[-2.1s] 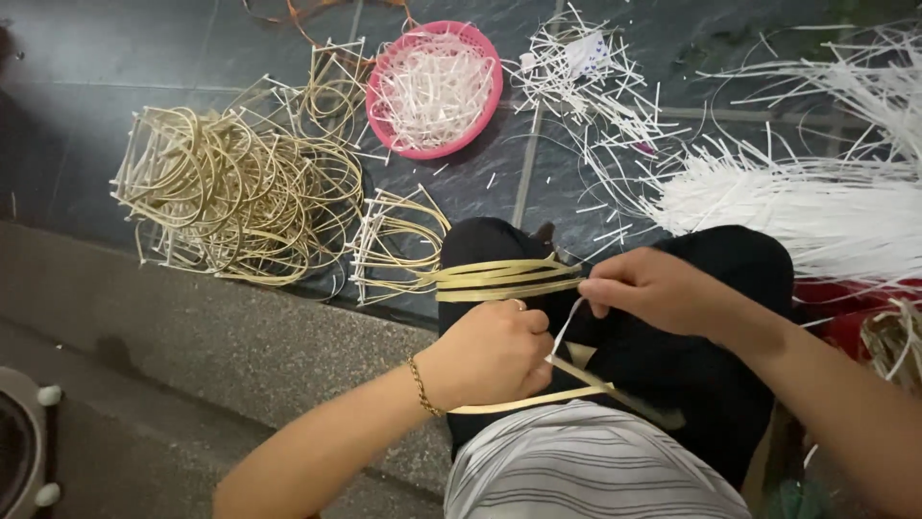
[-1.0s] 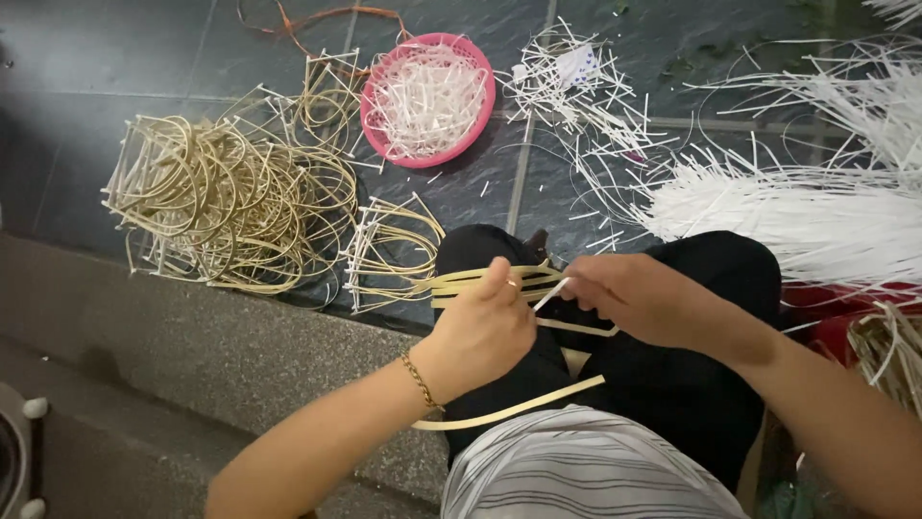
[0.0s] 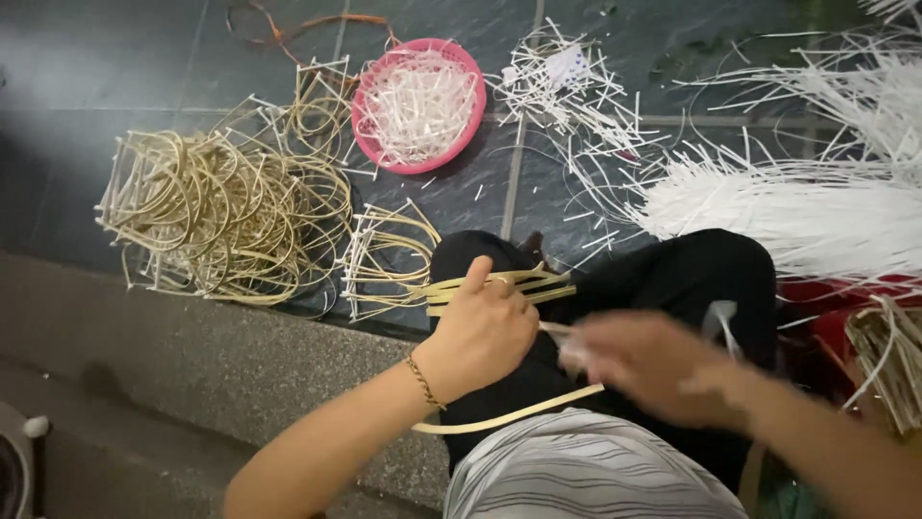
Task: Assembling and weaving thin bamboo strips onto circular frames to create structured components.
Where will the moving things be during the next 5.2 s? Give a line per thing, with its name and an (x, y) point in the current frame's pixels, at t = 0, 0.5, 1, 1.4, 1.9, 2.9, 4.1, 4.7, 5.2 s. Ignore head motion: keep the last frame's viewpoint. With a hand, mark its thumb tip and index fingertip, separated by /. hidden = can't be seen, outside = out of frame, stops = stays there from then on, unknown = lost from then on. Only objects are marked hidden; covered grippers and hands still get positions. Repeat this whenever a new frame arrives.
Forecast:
curved bamboo frame with crossbar: (553, 329) (563, 338) (565, 348) (558, 344) (552, 356) (546, 361) (539, 355) (516, 333) (512, 346)
long white binding strip: (565, 343) (550, 360) (553, 369) (550, 369) (555, 357) (559, 330) (554, 328) (553, 363) (555, 372)
left hand: (533, 336)/(518, 334) (540, 348)/(527, 342) (544, 349)/(530, 346) (541, 349)/(528, 347) (544, 358)/(532, 352) (543, 367)/(535, 358) (543, 368)/(529, 358) (545, 353)/(529, 349) (545, 361)/(538, 353)
right hand: (575, 355)/(566, 355) (574, 383)/(567, 391) (571, 396)/(559, 391) (572, 402)/(559, 402) (566, 370)/(553, 375) (571, 331)/(573, 343) (569, 321)/(565, 334) (580, 387)/(576, 392) (563, 403)/(555, 408)

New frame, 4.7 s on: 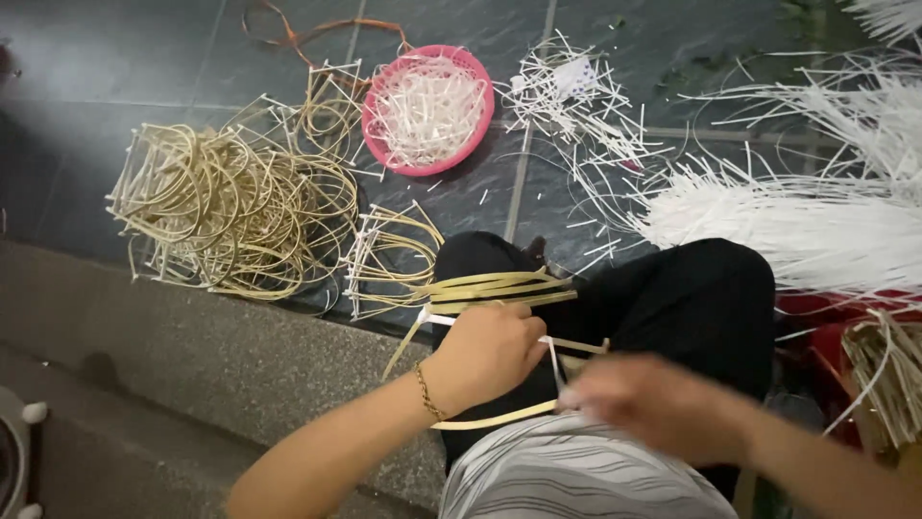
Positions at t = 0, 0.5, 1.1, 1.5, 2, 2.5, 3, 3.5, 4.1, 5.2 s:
curved bamboo frame with crossbar: (519, 334) (515, 347) (507, 351) (498, 348) (489, 336) (488, 335) (489, 338) (489, 336) (477, 324) (484, 316)
long white binding strip: (555, 365) (557, 374) (556, 342) (552, 342) (547, 371) (551, 373) (555, 369) (564, 352) (574, 338) (575, 331)
left hand: (548, 355)/(531, 350) (548, 362)/(540, 355) (544, 369)/(536, 362) (544, 371)/(531, 364) (539, 361)/(527, 355) (543, 359)/(538, 352) (547, 366)/(539, 359) (550, 374)/(548, 363) (553, 366)/(541, 353) (563, 355)/(561, 349)
right hand: (582, 389)/(577, 395) (564, 405)/(555, 410) (568, 342)/(570, 348) (566, 341)/(567, 353) (571, 390)/(570, 398) (573, 409)/(558, 410) (568, 387)/(562, 398) (571, 357)/(571, 366) (578, 346)/(573, 334) (596, 494)/(605, 485)

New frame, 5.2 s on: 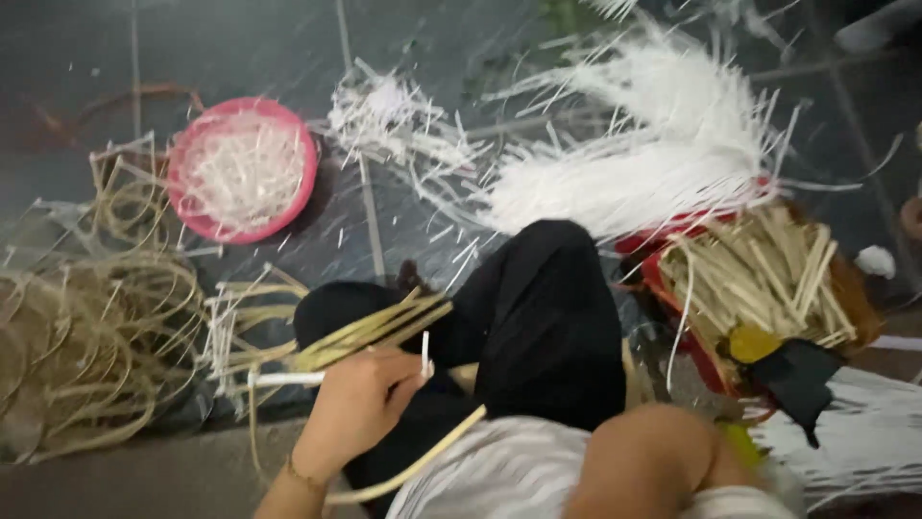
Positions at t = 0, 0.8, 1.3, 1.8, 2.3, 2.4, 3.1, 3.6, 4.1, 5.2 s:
curved bamboo frame with crossbar: (331, 378) (328, 357) (320, 313) (326, 404) (313, 353) (317, 339) (339, 365) (342, 366) (340, 363) (354, 376)
long white binding strip: (425, 352) (416, 316) (382, 273) (399, 365) (387, 303) (394, 286) (305, 375) (304, 376) (303, 377) (283, 404)
short white binding strip: hidden hidden hidden hidden (497, 194) (437, 208) (425, 301) (437, 315) (466, 297) (429, 306)
left hand: (422, 379)/(419, 374) (410, 342)/(412, 340) (386, 294)/(388, 294) (406, 380)/(407, 376) (391, 331)/(390, 329) (397, 320)/(397, 316) (428, 345)/(426, 335) (429, 355)/(429, 340) (421, 344)/(429, 324) (429, 348)/(437, 346)
right hand: (479, 499)/(487, 485) (448, 351)/(438, 339) (486, 198)/(481, 191) (492, 165)/(499, 159) (442, 151)/(440, 146) (442, 203)/(432, 203) (472, 325)/(438, 317) (478, 338)/(441, 332) (475, 368)/(443, 355) (444, 316)/(450, 321)

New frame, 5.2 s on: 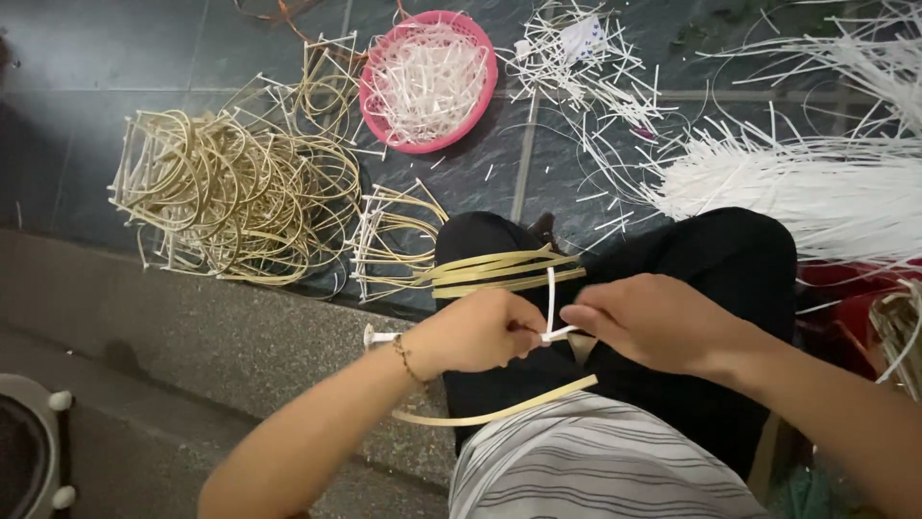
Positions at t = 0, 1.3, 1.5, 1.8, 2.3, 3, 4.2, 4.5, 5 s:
curved bamboo frame with crossbar: (454, 337) (455, 384) (455, 381) (458, 380) (459, 358) (453, 296) (456, 322) (454, 323) (448, 312)
long white binding strip: (386, 337) hidden hidden hidden (399, 344) (418, 284) (402, 313) (408, 316) (403, 303)
short white binding strip: (552, 300) (530, 269) (531, 260) (530, 266) (536, 271) (582, 309) (434, 263) (438, 277) (451, 318)
left hand: (535, 342)/(544, 341) (553, 317)/(556, 330) (557, 318)/(558, 333) (556, 321)/(558, 335) (546, 329)/(553, 335) (539, 312)/(549, 297) (496, 292)/(505, 279) (507, 298)/(514, 285) (525, 304)/(525, 292)
right hand: (565, 320)/(568, 325) (565, 346)/(562, 332) (568, 333)/(567, 323) (567, 319)/(574, 310) (549, 277)/(544, 285) (577, 341)/(567, 331) (542, 330)/(523, 273) stops

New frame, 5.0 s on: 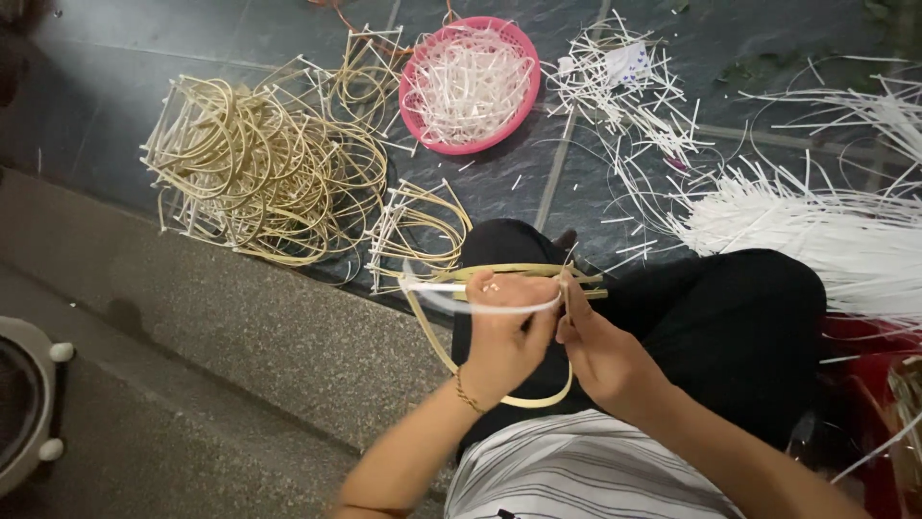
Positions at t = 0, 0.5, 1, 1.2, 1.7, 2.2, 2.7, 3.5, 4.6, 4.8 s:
curved bamboo frame with crossbar: (478, 303) (496, 303) (489, 371) (488, 368) (506, 367) (498, 373) (492, 378) (504, 362) stops
long white binding strip: (436, 287) (503, 249) (546, 369) (568, 376) (581, 373) (574, 374) (572, 381) (581, 373) (575, 373) (583, 374)
short white binding strip: (483, 308) (464, 284) (511, 258) (572, 248) (563, 258) (564, 242) (555, 265) (588, 297) (595, 367) (611, 349)
left hand: (559, 305)/(562, 293) (512, 310)/(517, 299) (525, 304)/(521, 309) (573, 321)/(570, 310) (570, 333)/(571, 321) (561, 320)/(572, 315) (560, 318)/(571, 313) (575, 322)/(590, 313) (587, 317)/(581, 315) (598, 325)/(590, 306)
right hand: (566, 340)/(567, 275) (541, 333)/(541, 275) (555, 357)/(538, 352) (588, 284)/(574, 280) (562, 277)/(564, 300) (566, 293)/(574, 298) (560, 315)/(571, 319) (599, 299)/(585, 322) (640, 368)/(628, 349) (654, 304)/(635, 324)

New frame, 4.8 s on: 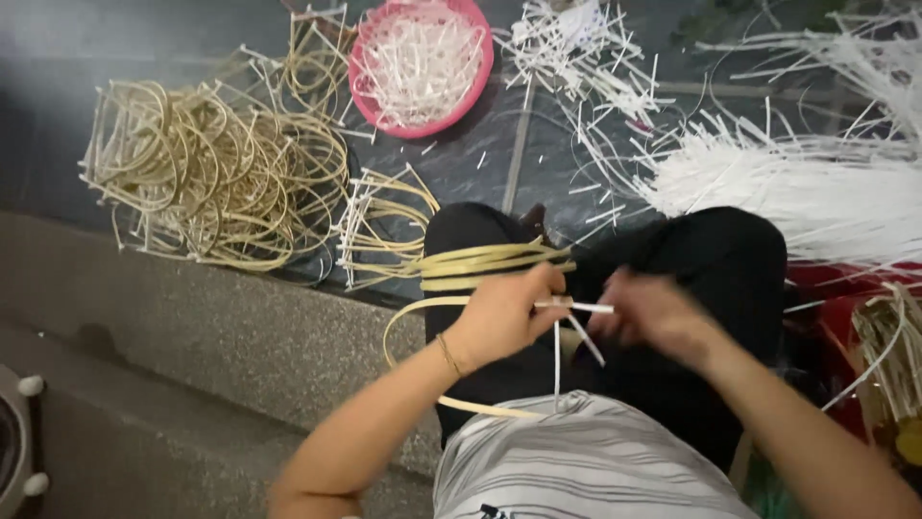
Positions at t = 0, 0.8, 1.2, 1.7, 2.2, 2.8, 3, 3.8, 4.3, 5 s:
short white binding strip: (583, 334) (557, 270) (559, 311) (573, 302) (574, 269) (556, 308) (560, 318) (563, 300) (554, 301) (563, 324)
left hand: (568, 312)/(558, 292) (555, 307)/(563, 292) (551, 296)/(558, 288) (555, 310)/(545, 301) (557, 319)/(554, 309) (542, 307)/(547, 299) (547, 312)/(553, 304) (553, 313)/(539, 300) (545, 325)/(545, 311) (545, 328)/(566, 312)
right hand: (623, 280)/(607, 302) (548, 287)/(569, 297) (556, 334)/(562, 329) (586, 352)/(579, 332) (589, 258)/(558, 261) (570, 318)/(574, 318) (568, 311)/(571, 305) (570, 310)/(556, 296) (562, 293)/(554, 286) (558, 328)/(568, 338)

